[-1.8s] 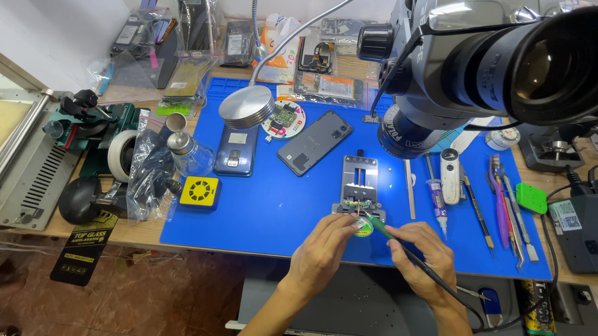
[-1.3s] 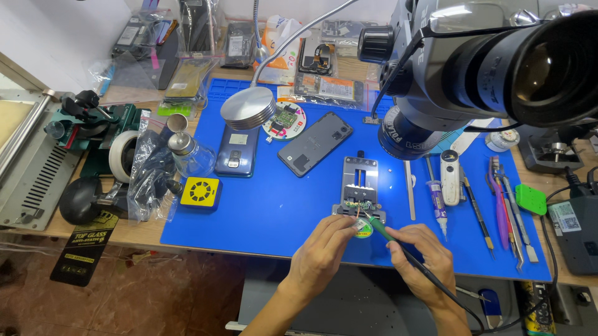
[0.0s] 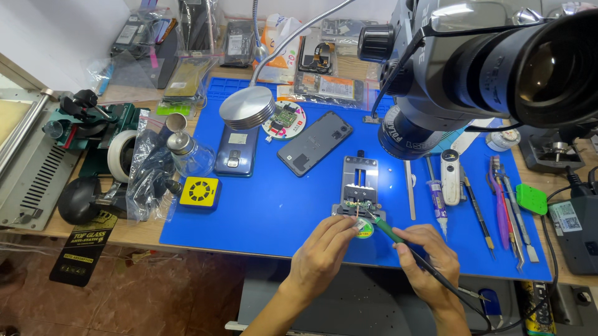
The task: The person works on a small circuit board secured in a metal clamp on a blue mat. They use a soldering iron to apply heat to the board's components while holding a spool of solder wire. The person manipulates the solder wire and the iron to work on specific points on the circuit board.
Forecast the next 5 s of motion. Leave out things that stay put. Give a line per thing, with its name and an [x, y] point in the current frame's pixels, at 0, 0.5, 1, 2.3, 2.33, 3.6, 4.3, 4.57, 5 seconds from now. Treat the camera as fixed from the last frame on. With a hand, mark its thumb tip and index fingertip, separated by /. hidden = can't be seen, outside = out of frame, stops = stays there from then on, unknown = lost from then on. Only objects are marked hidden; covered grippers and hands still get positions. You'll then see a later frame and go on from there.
green-handled soldering iron: [407, 248] [403, 249] [402, 248] [402, 247] [402, 247] [415, 248] [577, 288] outside outside
left hand: [354, 234]/[357, 227] [353, 232]/[357, 225] [352, 231]/[356, 225] [353, 233]/[357, 225] [353, 233]/[357, 225] [356, 232]/[360, 227] [351, 238]/[358, 229] [341, 237]/[350, 228] [345, 236]/[354, 225]
right hand: [397, 244]/[395, 232] [391, 245]/[389, 232] [390, 244]/[387, 231] [390, 244]/[388, 231] [390, 244]/[388, 231] [402, 242]/[400, 226] [569, 271]/[560, 267] outside outside

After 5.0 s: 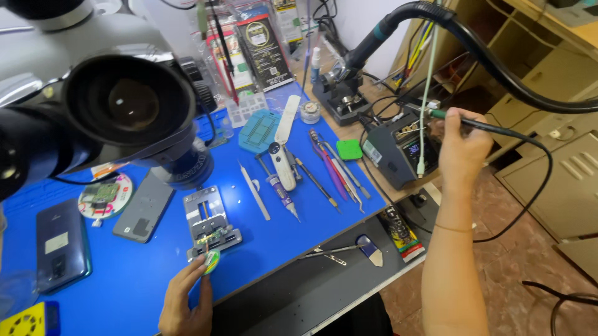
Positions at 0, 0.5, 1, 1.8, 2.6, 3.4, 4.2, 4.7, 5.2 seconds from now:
small green solder spool: [210, 261] [207, 266] [238, 254] [269, 226] [260, 234] [227, 259] [188, 298] [201, 305] [221, 279]
slim metal scalpel: [332, 250] [332, 250] [332, 250] [313, 281] [326, 294] [326, 294] [318, 299] [305, 270] [301, 266]
left hand: [206, 277]/[205, 265] [205, 281]/[202, 272] [249, 271]/[235, 258] [270, 236]/[265, 220] [261, 236]/[258, 222] [228, 260]/[223, 244] [188, 296]/[182, 280] [202, 292]/[208, 279] [228, 265]/[233, 264]
right hand: [454, 111]/[453, 114] [414, 179]/[410, 186] [340, 203]/[335, 199] [318, 281]/[322, 276] [315, 204]/[314, 194] [307, 175]/[310, 164] [320, 305]/[324, 291] [303, 259]/[293, 253] [301, 254]/[285, 247]

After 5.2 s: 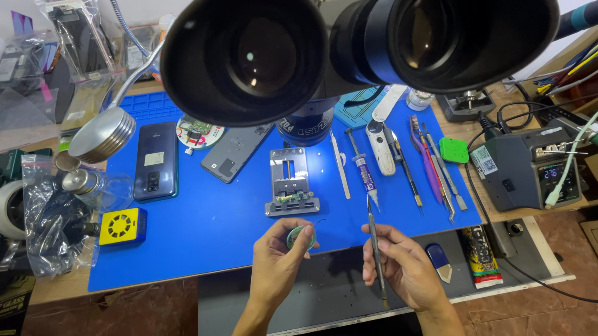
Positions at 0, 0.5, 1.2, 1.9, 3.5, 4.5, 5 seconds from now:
small green solder spool: [300, 239] [308, 235] [304, 237] [316, 238] [272, 227] [288, 227] [295, 244]
slim metal scalpel: [376, 252] [356, 241] [346, 238] hidden [407, 213] stops
left hand: [311, 228]/[313, 228] [322, 221]/[322, 226] [321, 226]/[323, 227] [328, 221]/[327, 222] [280, 240]/[270, 220] [281, 243]/[287, 231] [287, 255]/[288, 247]
right hand: [380, 240]/[362, 228] [355, 245]/[346, 225] [345, 239]/[331, 219] [338, 235]/[332, 213] [359, 262]/[361, 268] [542, 207]/[530, 194] [320, 212]/[321, 195]

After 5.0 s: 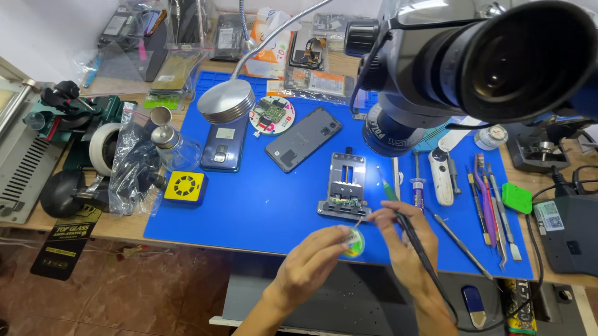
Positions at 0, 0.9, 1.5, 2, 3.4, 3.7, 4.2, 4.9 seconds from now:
green-handled soldering iron: [406, 227] [395, 231] [419, 239] [404, 243] [392, 244] [392, 243] [403, 243] [395, 242]
small green solder spool: [352, 244] [376, 279] [355, 239] [353, 228] stops
left hand: [342, 252]/[346, 244] [362, 280]/[362, 279] [345, 244]/[346, 241] [343, 231]/[343, 230] stops
right hand: [381, 220]/[384, 204] [364, 238]/[373, 222] [400, 228]/[406, 214] [382, 234]/[385, 225] [372, 234]/[372, 223] [372, 233]/[372, 221] [383, 235]/[385, 226] [375, 233]/[376, 222]

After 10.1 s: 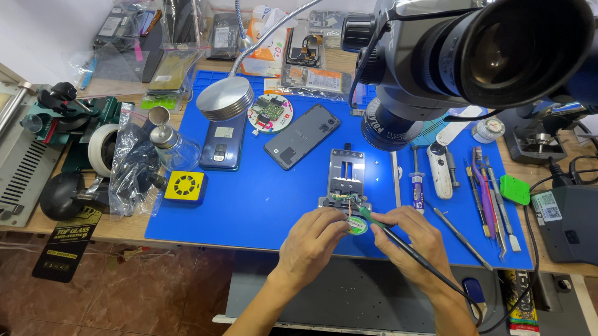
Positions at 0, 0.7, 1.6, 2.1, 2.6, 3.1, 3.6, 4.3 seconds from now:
green-handled soldering iron: [393, 237] [393, 239] [391, 240] [393, 240] [404, 242] [394, 239] [389, 241] [377, 249]
right hand: [373, 231]/[370, 217] [373, 232]/[370, 219] [371, 232]/[369, 220] [374, 232]/[373, 223] [384, 233]/[385, 224] [374, 232]/[374, 221] [371, 234]/[370, 221] [361, 237]/[364, 225]

